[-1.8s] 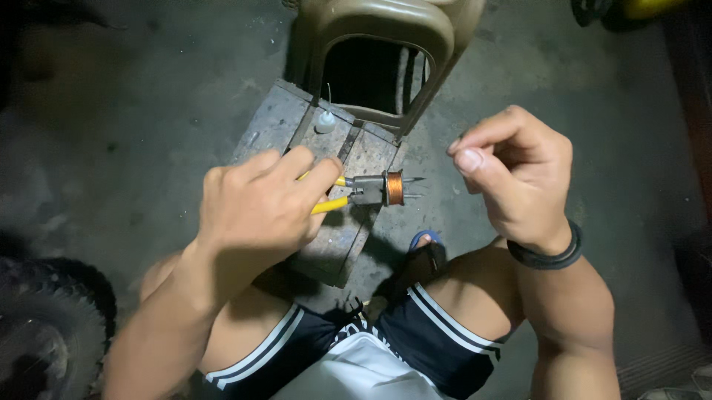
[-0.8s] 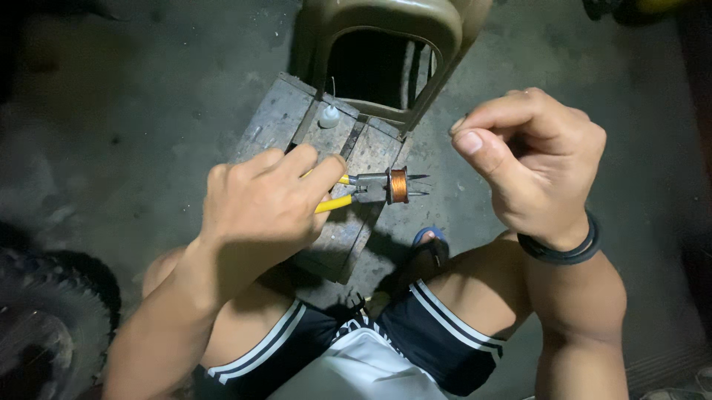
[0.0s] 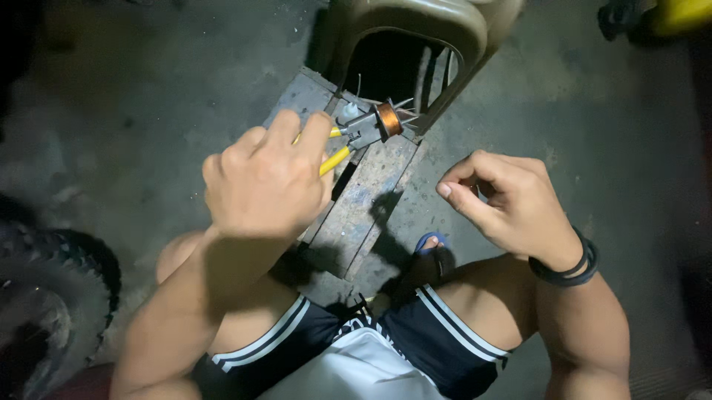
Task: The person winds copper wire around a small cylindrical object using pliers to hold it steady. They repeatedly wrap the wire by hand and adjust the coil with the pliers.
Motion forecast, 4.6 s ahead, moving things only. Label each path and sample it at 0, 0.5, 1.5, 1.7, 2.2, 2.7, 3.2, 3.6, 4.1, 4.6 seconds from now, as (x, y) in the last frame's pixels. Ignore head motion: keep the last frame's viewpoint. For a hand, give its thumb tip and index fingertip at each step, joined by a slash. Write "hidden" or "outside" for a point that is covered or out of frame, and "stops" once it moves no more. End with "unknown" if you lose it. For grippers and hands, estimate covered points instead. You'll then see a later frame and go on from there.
yellow-handled pliers: (349, 137) (386, 229) (350, 146) (303, 65) (354, 199) (214, 85) (395, 187) (388, 194) (390, 195) (383, 187)
copper wire coil on a small bobbin: (388, 120) (432, 242) (377, 136) (333, 29) (389, 204) (409, 196) (433, 188) (427, 193) (428, 191) (415, 181)
left hand: (300, 156)/(311, 141) (363, 235)/(384, 218) (321, 138)/(318, 129) (296, 82)/(295, 69) (329, 193)/(320, 193) (281, 131)/(272, 99) (355, 199)/(354, 179) (350, 187)/(349, 186) (358, 175)/(344, 189) (334, 174)/(342, 182)
right hand: (443, 187)/(447, 191) (463, 121)/(465, 127) (641, 68)/(642, 85) (625, 157)/(630, 153) (672, 102)/(660, 102) (623, 138)/(626, 142) (602, 155)/(573, 99) (473, 172)/(399, 172) (444, 162)/(415, 183) (435, 155)/(435, 158)

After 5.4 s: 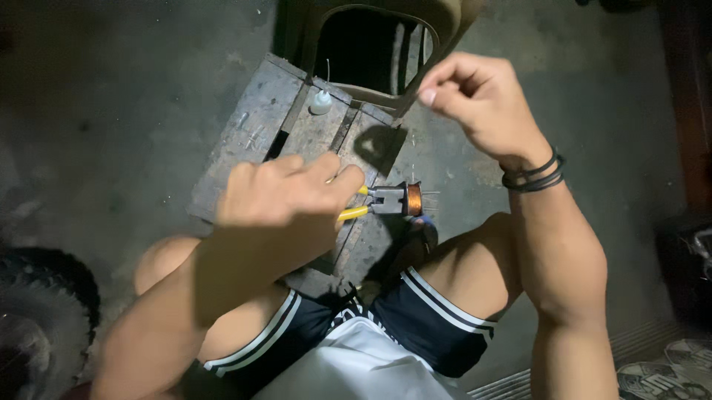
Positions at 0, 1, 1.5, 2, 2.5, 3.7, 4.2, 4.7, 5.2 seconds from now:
yellow-handled pliers: (373, 201) (339, 229) (301, 106) (317, 117) (327, 121) (366, 184) (354, 184) (348, 176) (329, 132)
copper wire coil on a small bobbin: (413, 200) (394, 247) (333, 88) (354, 95) (368, 99) (413, 182) (396, 184) (389, 171) (370, 117)
left hand: (291, 199)/(322, 203) (332, 195)/(350, 225) (273, 128)/(258, 122) (297, 144)/(289, 116) (289, 137)/(289, 126) (301, 166)/(334, 160) (286, 179)/(322, 166) (316, 172)/(313, 161) (272, 141)/(290, 126)
right hand: (420, 93)/(423, 95) (444, 120)/(438, 126) (528, 175)/(531, 169) (514, 66)/(516, 73) (488, 78)/(490, 86) (520, 139)/(448, 83) (433, 162)/(425, 153) (486, 118)/(496, 106) (435, 147)/(449, 121)

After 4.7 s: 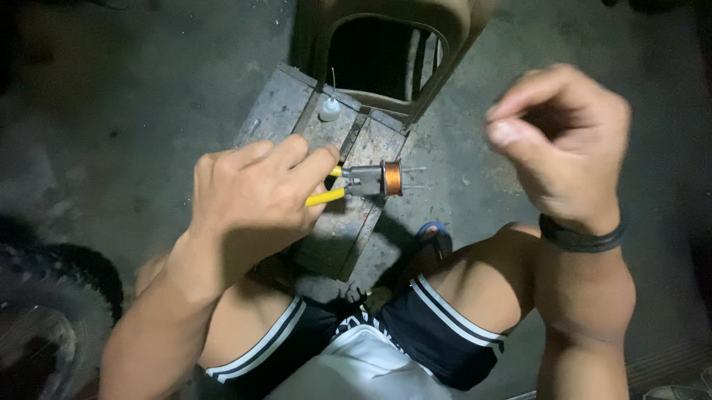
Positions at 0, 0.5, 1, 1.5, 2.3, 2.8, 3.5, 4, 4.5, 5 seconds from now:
yellow-handled pliers: (350, 182) (330, 139) (333, 179) (308, 117) (343, 238) (290, 108) (305, 137) (257, 81) (338, 154) (345, 167)
copper wire coil on a small bobbin: (392, 178) (370, 124) (384, 169) (349, 93) (389, 246) (319, 85) (326, 124) (288, 36) (384, 135) (392, 151)
left hand: (320, 178)/(316, 167) (274, 148)/(291, 133) (294, 169)/(314, 163) (288, 135)/(310, 122) (321, 238)/(328, 248) (259, 145)/(244, 128) (279, 155)/(274, 151) (248, 103)/(235, 83) (322, 179)/(325, 140) (327, 186)/(333, 172)
right hand: (489, 126)/(500, 113) (435, 155)/(450, 128) (431, 159)/(437, 159) (433, 223)/(429, 221) (587, 73)/(591, 90) (580, 114)/(583, 116) (694, 56)/(676, 82) (596, 81)/(596, 88) (395, 187)/(403, 72) (389, 156)/(399, 161)

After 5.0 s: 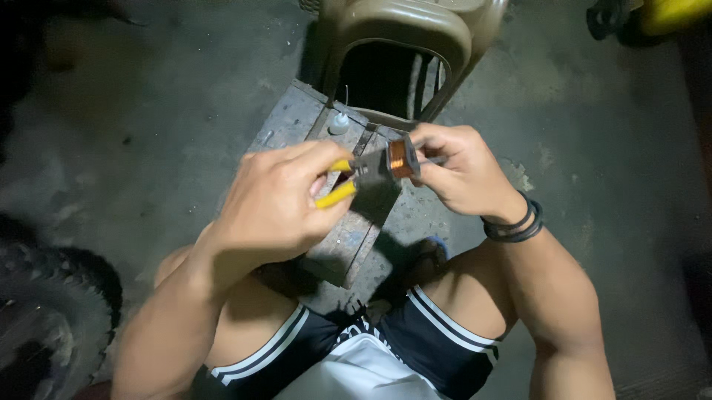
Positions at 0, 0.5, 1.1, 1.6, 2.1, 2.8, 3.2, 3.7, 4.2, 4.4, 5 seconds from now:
yellow-handled pliers: (358, 172) (371, 209) (368, 220) (305, 118) (249, 96) (244, 76) (268, 92) (366, 174) (365, 184) (370, 190) (368, 209)
copper wire coil on a small bobbin: (402, 159) (408, 205) (414, 222) (339, 89) (279, 56) (268, 44) (288, 56) (406, 168) (402, 177) (407, 183) (402, 203)
left hand: (342, 189)/(347, 177) (342, 217)/(336, 208) (333, 224)/(335, 237) (288, 133)/(296, 127) (239, 122)/(222, 101) (240, 112)/(212, 95) (296, 118)/(260, 130) (352, 192)/(344, 169) (344, 192)/(333, 177) (349, 189)/(327, 191) (319, 192)/(326, 213)
right hand: (397, 164)/(407, 169) (415, 151)/(415, 153) (418, 190)/(410, 192) (463, 197)/(457, 199) (565, 131)/(563, 138) (644, 97)/(641, 101) (611, 72)/(608, 87) (555, 86)/(564, 56) (395, 192)/(383, 171) (396, 183)/(387, 176) (401, 159)/(398, 156)

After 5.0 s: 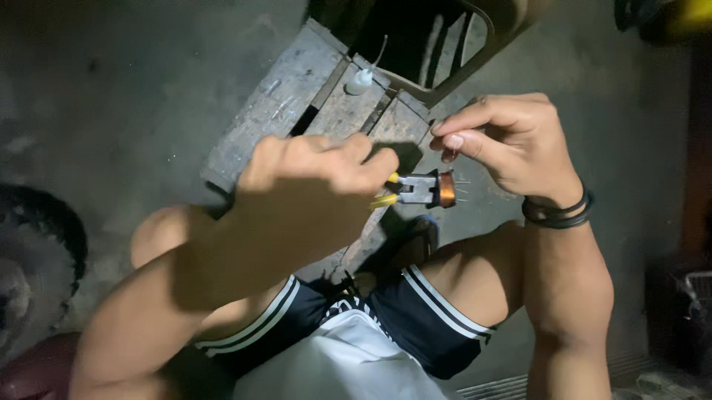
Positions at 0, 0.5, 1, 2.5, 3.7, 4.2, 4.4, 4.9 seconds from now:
yellow-handled pliers: (403, 190) (399, 190) (402, 204) (407, 224) (406, 226) (402, 217) (404, 214) (408, 219)
copper wire coil on a small bobbin: (445, 189) (441, 191) (446, 207) (450, 229) (453, 231) (447, 219) (448, 216) (452, 222)
left hand: (346, 164)/(353, 189) (343, 166)/(356, 176) (377, 184)/(351, 191) (378, 203)/(359, 211) (366, 211)/(358, 213) (365, 215)/(354, 209) (385, 208)/(354, 208) (379, 209)/(360, 211)
right hand: (445, 135)/(440, 132) (479, 147)/(474, 147) (516, 165)/(516, 168) (514, 171)/(556, 163) (540, 160)/(531, 158) (531, 155)/(534, 156) (543, 173)/(543, 163) (530, 153)/(528, 148)

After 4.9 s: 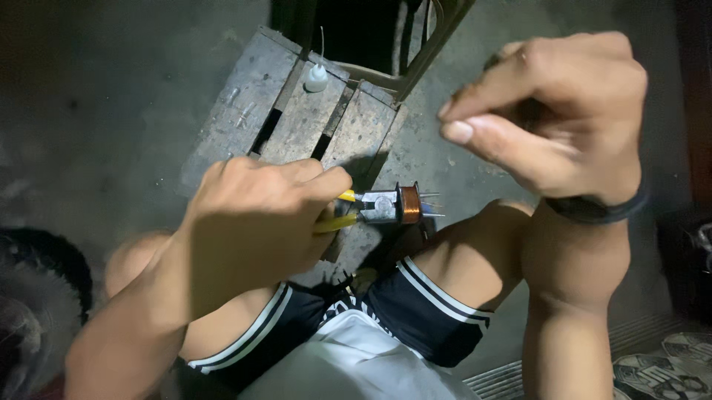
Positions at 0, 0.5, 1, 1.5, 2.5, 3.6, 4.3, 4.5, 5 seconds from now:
yellow-handled pliers: (365, 208) (360, 204) (346, 172) (335, 138) (360, 195) (358, 171) (335, 146) (345, 157) (361, 185)
copper wire coil on a small bobbin: (408, 204) (407, 202) (398, 163) (380, 124) (414, 192) (407, 168) (386, 133) (395, 147) (416, 184)
left hand: (337, 202)/(312, 206) (318, 196)/(306, 206) (319, 168)/(300, 176) (299, 152)/(287, 139) (303, 155)/(318, 176) (269, 168)/(309, 168) (240, 162)/(279, 158) (256, 160)/(292, 160) (312, 147)/(320, 166)
right hand: (449, 121)/(452, 117) (398, 103)/(403, 92) (387, 163)/(380, 158) (413, 172)/(410, 180) (403, 139)/(401, 141) (432, 151)/(424, 154) (391, 202)/(394, 205) (431, 206)/(424, 201) (397, 142)/(394, 145)

